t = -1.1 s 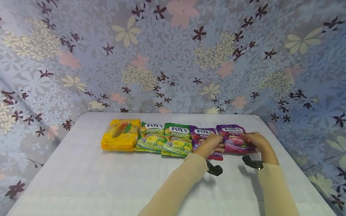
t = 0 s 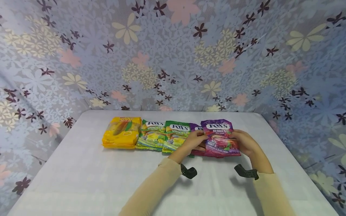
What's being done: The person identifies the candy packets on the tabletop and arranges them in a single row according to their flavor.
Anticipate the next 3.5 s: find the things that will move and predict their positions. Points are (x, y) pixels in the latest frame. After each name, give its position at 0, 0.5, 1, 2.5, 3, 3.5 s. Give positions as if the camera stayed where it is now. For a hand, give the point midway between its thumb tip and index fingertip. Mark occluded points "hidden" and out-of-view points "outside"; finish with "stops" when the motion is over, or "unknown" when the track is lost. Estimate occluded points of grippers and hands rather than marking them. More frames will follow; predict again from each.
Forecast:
purple Fox's berries candy packet: (221, 139) (205, 137) (195, 135) (191, 133) (192, 135) (204, 136)
left hand: (211, 134) (195, 133) (186, 130) (184, 130) (185, 132) (195, 135)
right hand: (232, 132) (217, 129) (208, 127) (205, 127) (207, 128) (217, 129)

